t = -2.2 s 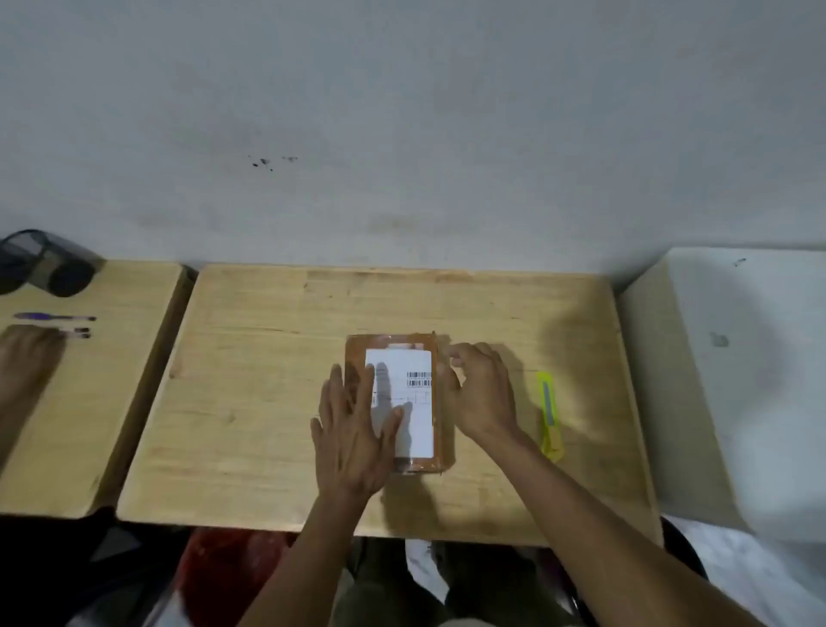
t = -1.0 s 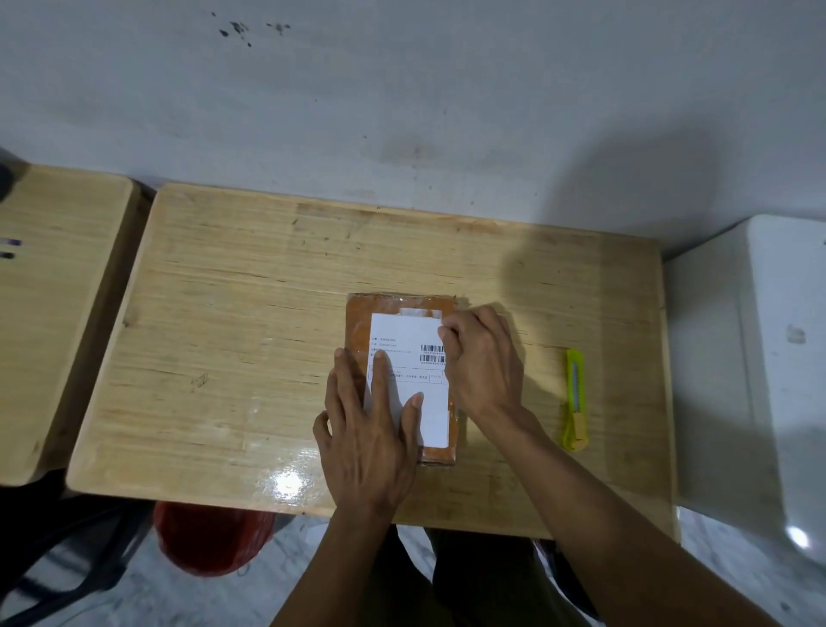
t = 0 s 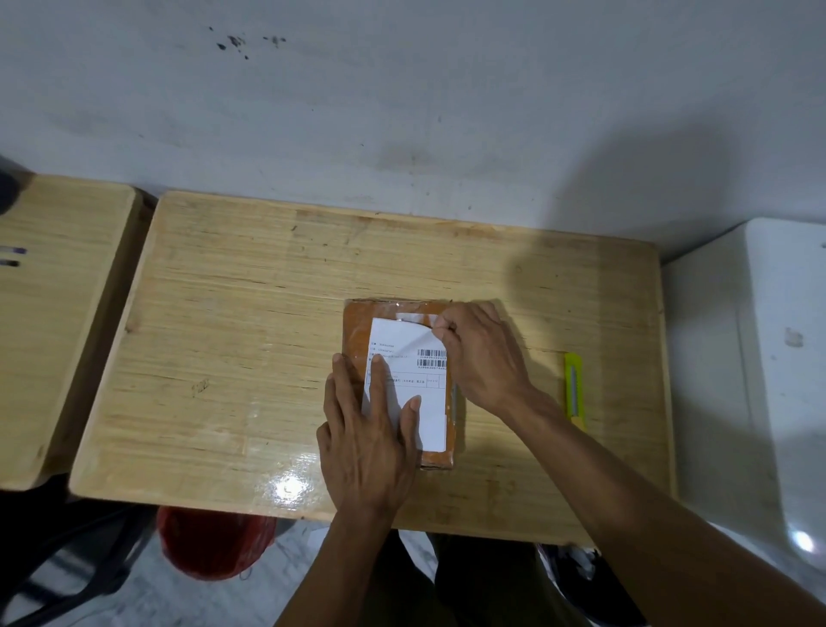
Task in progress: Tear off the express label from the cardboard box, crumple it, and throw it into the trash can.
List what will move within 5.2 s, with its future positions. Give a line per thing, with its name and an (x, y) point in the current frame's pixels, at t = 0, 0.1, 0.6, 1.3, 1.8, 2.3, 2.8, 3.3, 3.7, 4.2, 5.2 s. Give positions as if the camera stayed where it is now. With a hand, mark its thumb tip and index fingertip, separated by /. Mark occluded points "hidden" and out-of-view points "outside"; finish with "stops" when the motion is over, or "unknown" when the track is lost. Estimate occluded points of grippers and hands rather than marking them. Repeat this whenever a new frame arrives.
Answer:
brown taped cardboard box: (399, 383) (399, 383) (399, 383) (402, 383) (403, 386) (405, 390) (408, 389) (409, 389) (410, 388) (410, 389) (416, 402)
white paper shipping label: (408, 383) (408, 383) (410, 384) (413, 388) (414, 388) (418, 390) (421, 401) (423, 400) (422, 407) (424, 402) (396, 348)
left hand: (413, 403)/(371, 362) (413, 404)/(372, 363) (414, 403)/(371, 360) (420, 402)/(373, 355) (419, 405)/(371, 364) (421, 407)/(375, 366) (446, 430)/(370, 371) (450, 433)/(364, 369) (452, 432)/(363, 367) (454, 434)/(361, 369) (459, 448)/(366, 384)
right hand: (441, 331)/(442, 334) (441, 334)/(439, 318) (442, 342)/(449, 353) (429, 372)/(432, 387) (440, 333)/(436, 331) (436, 355)/(431, 338) (434, 362)/(447, 374) (440, 369)/(451, 377) (437, 371)/(450, 380) (445, 366)/(451, 375) (448, 327)/(448, 341)

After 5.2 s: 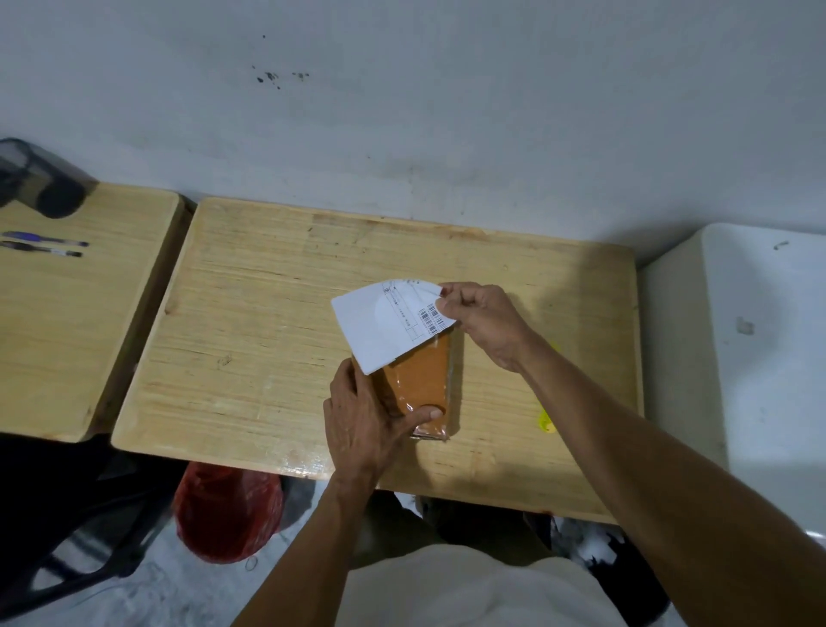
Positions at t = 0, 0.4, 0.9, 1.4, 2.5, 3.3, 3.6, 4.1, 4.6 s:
brown taped cardboard box: (408, 372) (408, 369) (404, 424) stops
white paper shipping label: (391, 322) (419, 309) (395, 377) (414, 471) (563, 464) (600, 493) (605, 492) (641, 509) (619, 587)
left hand: (441, 406)/(366, 355) (429, 392)/(368, 332) (372, 362)/(330, 305) (362, 416)/(365, 395) (532, 422)/(522, 437) (578, 441)/(588, 468) (593, 449)/(597, 469) (629, 460)/(639, 473) (632, 568)/(625, 573)
right hand: (436, 307)/(436, 318) (468, 309)/(470, 329) (455, 392)/(470, 432) (505, 488)/(516, 490) (645, 461)/(627, 464) (632, 455)/(621, 442) (633, 444)/(621, 441) outside outside

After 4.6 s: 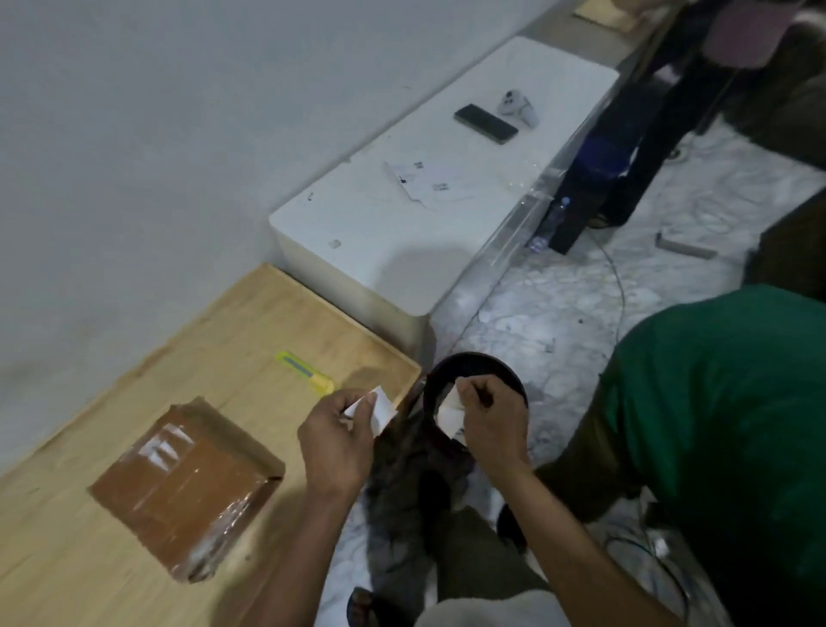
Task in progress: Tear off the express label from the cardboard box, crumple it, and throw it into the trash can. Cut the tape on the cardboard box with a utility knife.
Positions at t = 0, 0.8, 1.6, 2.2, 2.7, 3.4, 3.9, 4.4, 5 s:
brown taped cardboard box: (188, 489) (188, 489) (188, 489) (188, 489) (188, 489) (207, 483) (216, 481) stops
white paper shipping label: (374, 410) (493, 349) hidden hidden hidden hidden hidden hidden hidden
torn white label piece: (452, 414) (515, 355) hidden hidden hidden hidden hidden hidden hidden
yellow-green utility knife: (307, 372) (307, 372) (307, 372) (307, 372) (307, 372) (307, 372) (307, 372) (302, 364) (252, 388)
left hand: (367, 395)/(369, 401) (496, 345)/(489, 342) (500, 339)/(485, 333) (340, 445)/(319, 428) (204, 556)/(188, 549) (161, 495)/(126, 490) (191, 482)/(121, 495) (200, 485)/(133, 494) (214, 451)/(126, 490)
right hand: (464, 380)/(460, 392) (533, 345)/(531, 354) (525, 334)/(534, 336) (367, 402)/(368, 377) (251, 484)/(248, 452) (200, 463)/(185, 415) (211, 444)/(204, 411) (301, 379)/(298, 356) (241, 398)/(238, 389)

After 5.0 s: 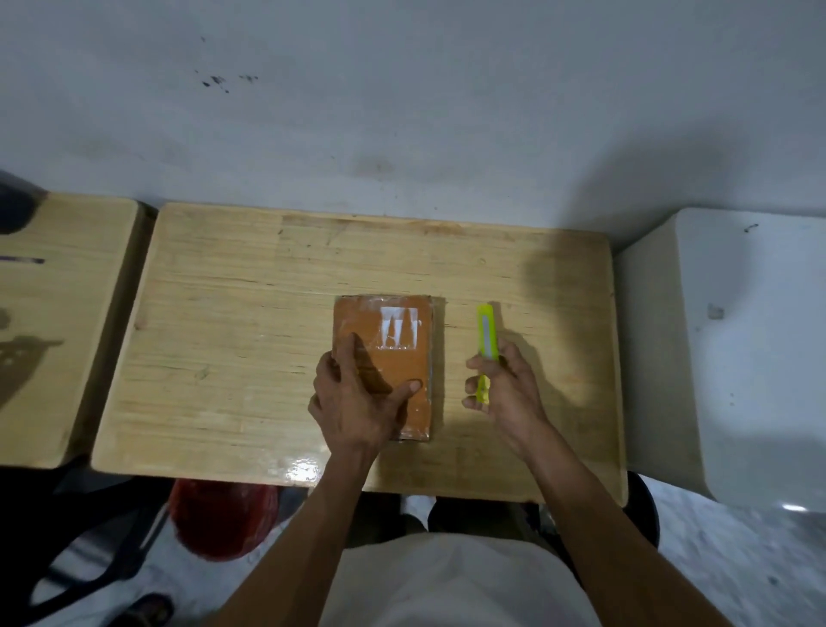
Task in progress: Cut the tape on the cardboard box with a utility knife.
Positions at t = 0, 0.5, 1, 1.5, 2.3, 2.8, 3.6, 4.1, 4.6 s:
yellow-green utility knife: (487, 353) (445, 291) (383, 284) (378, 287) (420, 292) (445, 294) (418, 291) (448, 284) (467, 373)
left hand: (418, 379)/(347, 331) (421, 380)/(350, 329) (417, 375)/(346, 327) (417, 375)/(346, 327) (418, 377)/(347, 329) (422, 376)/(352, 330) (423, 375)/(351, 329) (417, 381)/(351, 328) (396, 371)/(378, 302)
right hand: (475, 358)/(478, 344) (454, 299)/(448, 292) (404, 279)/(383, 266) (397, 284)/(376, 270) (443, 287)/(418, 270) (469, 288)/(447, 273) (441, 293)/(420, 276) (464, 290)/(447, 269) (462, 396)/(479, 372)

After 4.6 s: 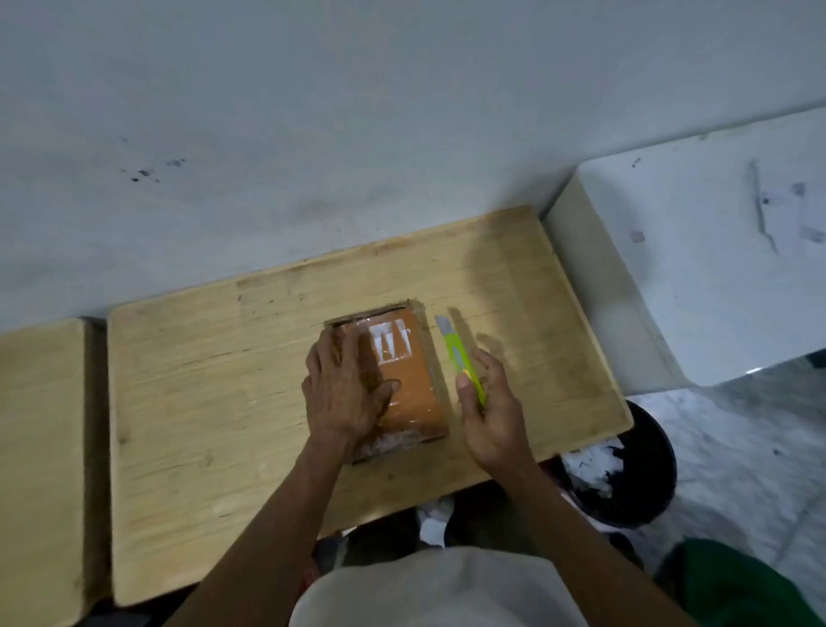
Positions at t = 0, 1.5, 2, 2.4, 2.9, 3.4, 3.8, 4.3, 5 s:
yellow-green utility knife: (461, 359) (437, 314) (441, 355) (437, 351) (444, 376) (472, 428) (500, 365) (513, 339) (497, 325)
left hand: (396, 382)/(358, 326) (384, 405)/(317, 373) (391, 384)/(350, 342) (390, 385)/(350, 342) (390, 387)/(351, 342) (392, 388)/(351, 342) (395, 386)/(352, 343) (388, 388)/(344, 344) (381, 396)/(345, 344)
right hand: (464, 379)/(471, 353) (431, 334)/(437, 302) (446, 383)/(450, 333) (441, 378)/(443, 331) (458, 426)/(451, 366) (477, 455)/(473, 409) (513, 374)/(508, 398) (521, 361)/(529, 314) (511, 344)/(507, 329)

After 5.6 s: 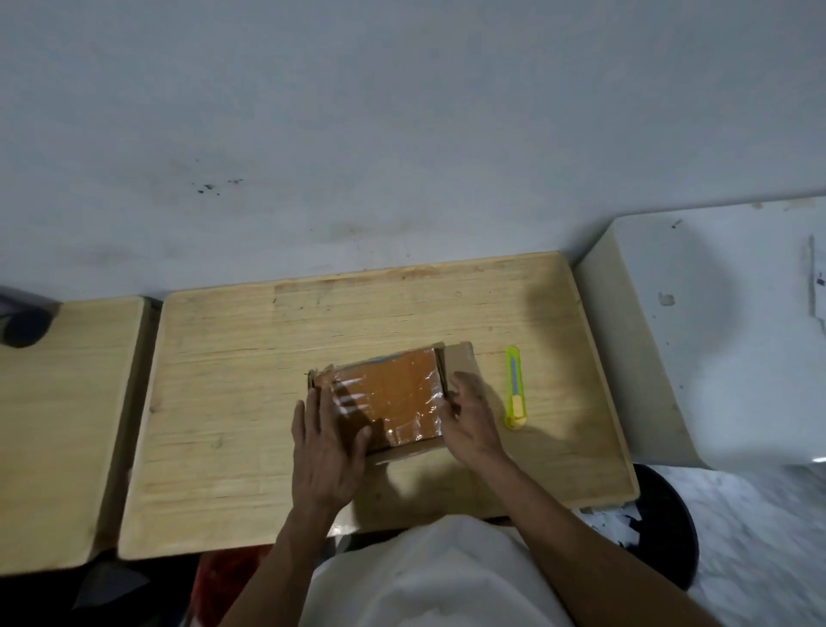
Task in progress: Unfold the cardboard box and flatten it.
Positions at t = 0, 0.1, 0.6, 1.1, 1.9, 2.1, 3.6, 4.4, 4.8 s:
brown taped cardboard box: (387, 405) (382, 406) (373, 410) (370, 397) (374, 376) (375, 390) (363, 411) (365, 397) (367, 392)
left hand: (368, 424)/(326, 385) (362, 426)/(319, 389) (325, 415)/(308, 383) (300, 329)/(304, 326) (362, 414)/(335, 378) (365, 447)/(333, 404) (293, 443)/(260, 427) (356, 453)/(338, 418) (347, 444)/(335, 410)
right hand: (437, 400)/(445, 373) (442, 401)/(450, 375) (436, 409)/(438, 392) (440, 313)/(416, 334) (415, 414)/(427, 381) (410, 440)/(426, 403) (462, 426)/(476, 402) (387, 447)/(403, 411) (395, 433)/(409, 399)

